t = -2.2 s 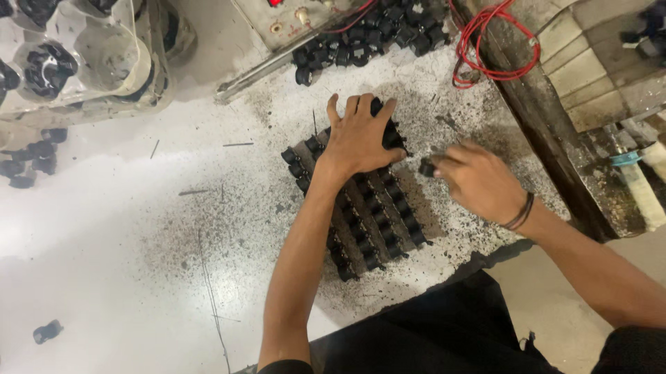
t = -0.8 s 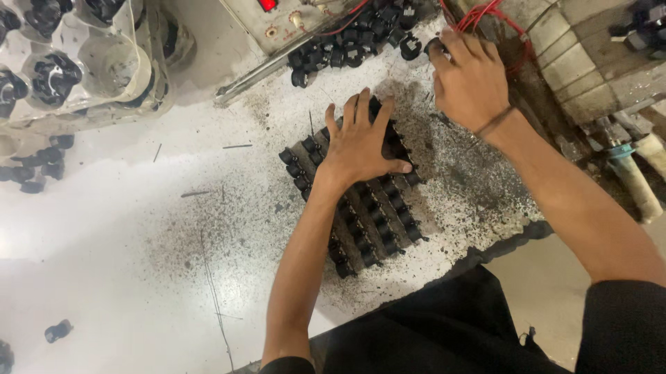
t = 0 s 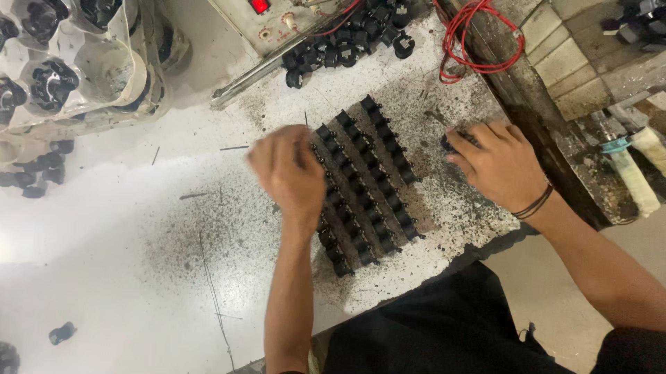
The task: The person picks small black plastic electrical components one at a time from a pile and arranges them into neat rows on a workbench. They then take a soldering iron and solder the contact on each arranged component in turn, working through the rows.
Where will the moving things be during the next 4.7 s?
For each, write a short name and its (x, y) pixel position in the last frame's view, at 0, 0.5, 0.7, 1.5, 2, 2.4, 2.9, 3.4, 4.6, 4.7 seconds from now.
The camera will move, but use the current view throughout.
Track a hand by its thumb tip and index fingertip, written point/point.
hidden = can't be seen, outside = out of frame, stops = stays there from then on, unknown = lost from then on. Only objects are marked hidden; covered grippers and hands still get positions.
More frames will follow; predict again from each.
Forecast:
black plastic component: (454, 141) (419, 193) stops
black plastic component: (404, 46) (404, 46) (404, 46) (424, 98) (431, 210) (427, 204) stops
black plastic component: hidden hidden hidden hidden hidden hidden hidden (398, 53) (436, 219) (436, 219)
left hand: (303, 129)/(307, 122) (408, 180)/(409, 179) (406, 185)/(408, 179) (417, 199)/(418, 194) (417, 204)/(420, 193) (412, 204)/(420, 190) (368, 103)/(362, 86) (369, 104)/(368, 84) (391, 190)/(387, 184) (344, 189)/(339, 184)
right hand: (457, 158)/(450, 133) (428, 204)/(433, 199) (420, 150)/(424, 141) (440, 102)/(428, 91) (442, 220)/(444, 211) (440, 213)/(442, 207) (431, 204)/(447, 204) (387, 52)/(393, 35) (458, 225)/(459, 212) (449, 231)/(451, 216)

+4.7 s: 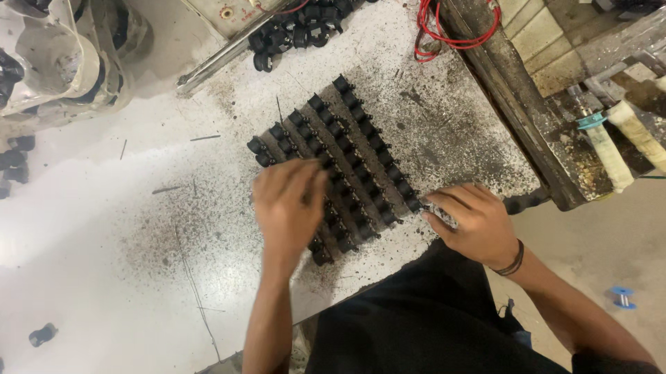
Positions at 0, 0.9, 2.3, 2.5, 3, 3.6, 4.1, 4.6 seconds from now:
blue-handled soldering iron: hidden outside outside (543, 226) (503, 215) (556, 262) (547, 256) (560, 233)
thin solder wire: (197, 296) (175, 234) (378, 269) (489, 252) (464, 236) (420, 208) hidden hidden
left hand: (319, 176)/(315, 171) (175, 255)/(179, 254) (455, 263)/(472, 251) (476, 266)/(487, 263) (476, 243)/(487, 242) (406, 221)/(412, 207) (414, 221)/(419, 209) (370, 211)/(374, 194)
right hand: (428, 214)/(429, 199) outside outside (541, 244)/(574, 241) (541, 238)/(499, 182) (527, 257)/(526, 235) (509, 247)/(511, 227) (530, 225)/(524, 210)

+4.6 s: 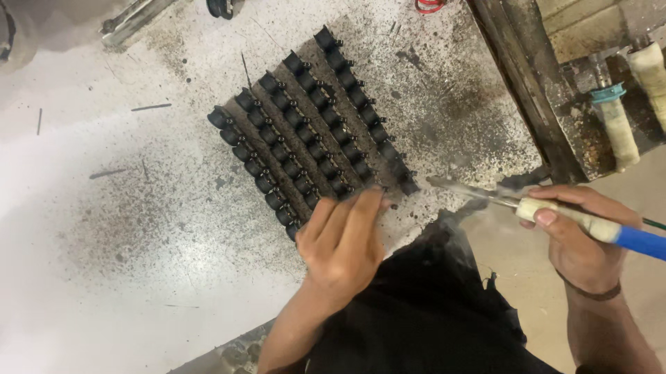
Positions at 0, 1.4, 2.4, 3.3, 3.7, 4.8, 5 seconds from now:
blue-handled soldering iron: (570, 219) (538, 195) (528, 173) (511, 174) (511, 174) (476, 162) (521, 134)
thin solder wire: hidden (396, 158) (385, 136) (384, 137) (371, 170) (336, 257) (332, 255)
left hand: (366, 201)/(373, 183) (382, 175)/(388, 157) (360, 158)/(378, 132) (366, 150)/(372, 141) (376, 147)/(380, 141) (373, 129)/(377, 123) (360, 141)/(362, 132)
right hand: (538, 210)/(531, 194) (508, 185)/(506, 171) (499, 161)/(498, 149) (465, 166)/(471, 142) (470, 167)/(475, 144) (435, 158)/(442, 133) (474, 124)/(477, 108)

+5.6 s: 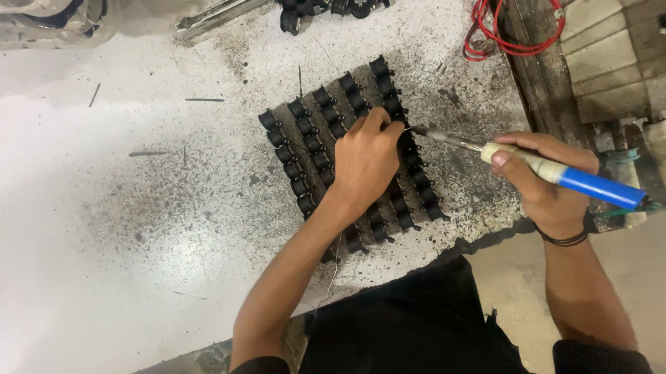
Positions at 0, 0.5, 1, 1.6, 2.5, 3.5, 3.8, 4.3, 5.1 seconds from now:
blue-handled soldering iron: (531, 164) (527, 154) (527, 137) (505, 127) (507, 111) (510, 87) (502, 80) (497, 70) (475, 94)
thin solder wire: (337, 260) (347, 259) (334, 240) (345, 231) (333, 232) (326, 214) (329, 213) (333, 210) (316, 219)
left hand: (385, 138)/(397, 131) (399, 137)/(402, 131) (377, 120)/(389, 106) (390, 118)/(394, 111) (379, 103)/(385, 97) (366, 85)/(375, 76) (373, 84)/(376, 79) (374, 80)/(376, 74) (340, 99)/(344, 91)
right hand: (498, 154)/(500, 142) (484, 147)/(490, 126) (495, 128)/(498, 120) (468, 124)/(474, 104) (466, 103)/(474, 91) (473, 82)/(477, 73) (463, 77)/(469, 65) (457, 71)/(463, 52) (439, 91)/(441, 78)

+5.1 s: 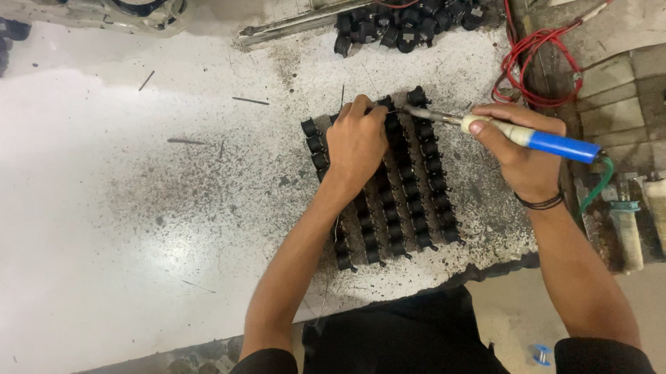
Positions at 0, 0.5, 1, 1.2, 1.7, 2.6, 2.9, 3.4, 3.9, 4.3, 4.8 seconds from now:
blue-handled soldering iron: (508, 132) (499, 124) (511, 121) (516, 156) (507, 150) (520, 175) (515, 174) (504, 165) (525, 202) (507, 196) (533, 206)
thin solder wire: (336, 229) (342, 232) (343, 237) (328, 272) (334, 266) (330, 283) (331, 284) (338, 275) (407, 163) (409, 168) (412, 174)
left hand: (377, 120)/(381, 113) (382, 129)/(386, 120) (375, 118)/(380, 113) (370, 142)/(380, 123) (385, 141)/(391, 133) (380, 157)/(393, 139) (388, 160)/(397, 148) (391, 152)/(396, 144) (390, 174)/(399, 162) (396, 174)/(404, 165) (382, 178)/(389, 166)
right hand: (476, 125)/(478, 114) (463, 118)/(466, 106) (474, 115)/(477, 101) (485, 142)/(488, 129) (473, 144)/(478, 132) (489, 167)/(493, 157) (480, 165)/(486, 153) (471, 160)/(477, 141) (494, 192)/(499, 181) (473, 186)/(480, 171) (497, 193)/(501, 178)

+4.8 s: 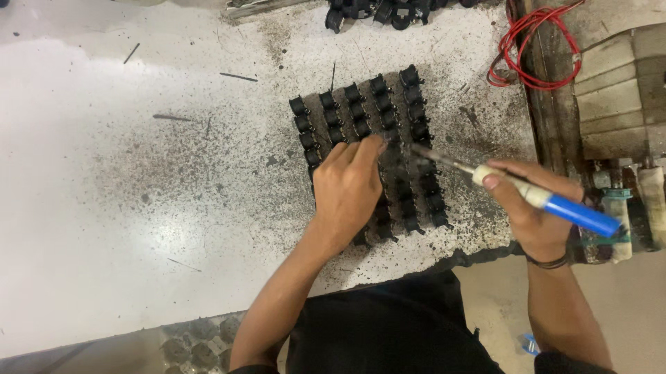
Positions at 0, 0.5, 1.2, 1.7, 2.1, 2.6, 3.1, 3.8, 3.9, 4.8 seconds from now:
blue-handled soldering iron: (521, 189) (511, 209) (530, 201) (516, 211) (514, 208) (526, 222) (516, 231) (493, 233) (491, 232) (529, 244)
thin solder wire: (402, 156) (404, 162) (404, 162) (403, 162) (406, 161) (399, 171) (408, 179) hidden hidden hidden
left hand: (370, 159)/(378, 147) (388, 175)/(396, 164) (383, 163)/(384, 156) (388, 172)/(394, 160) (390, 171)/(394, 162) (382, 185)/(389, 170) (395, 192)/(400, 180) (396, 184)/(399, 176) (396, 181)/(396, 177) (389, 199)/(398, 185)
right hand: (486, 175)/(491, 161) (476, 195)/(483, 178) (489, 186)/(498, 171) (484, 198)/(490, 184) (479, 195)/(487, 177) (494, 209)/(499, 194) (481, 215)/(489, 198) (456, 216)/(466, 203) (457, 215)/(467, 202) (497, 228)/(504, 215)

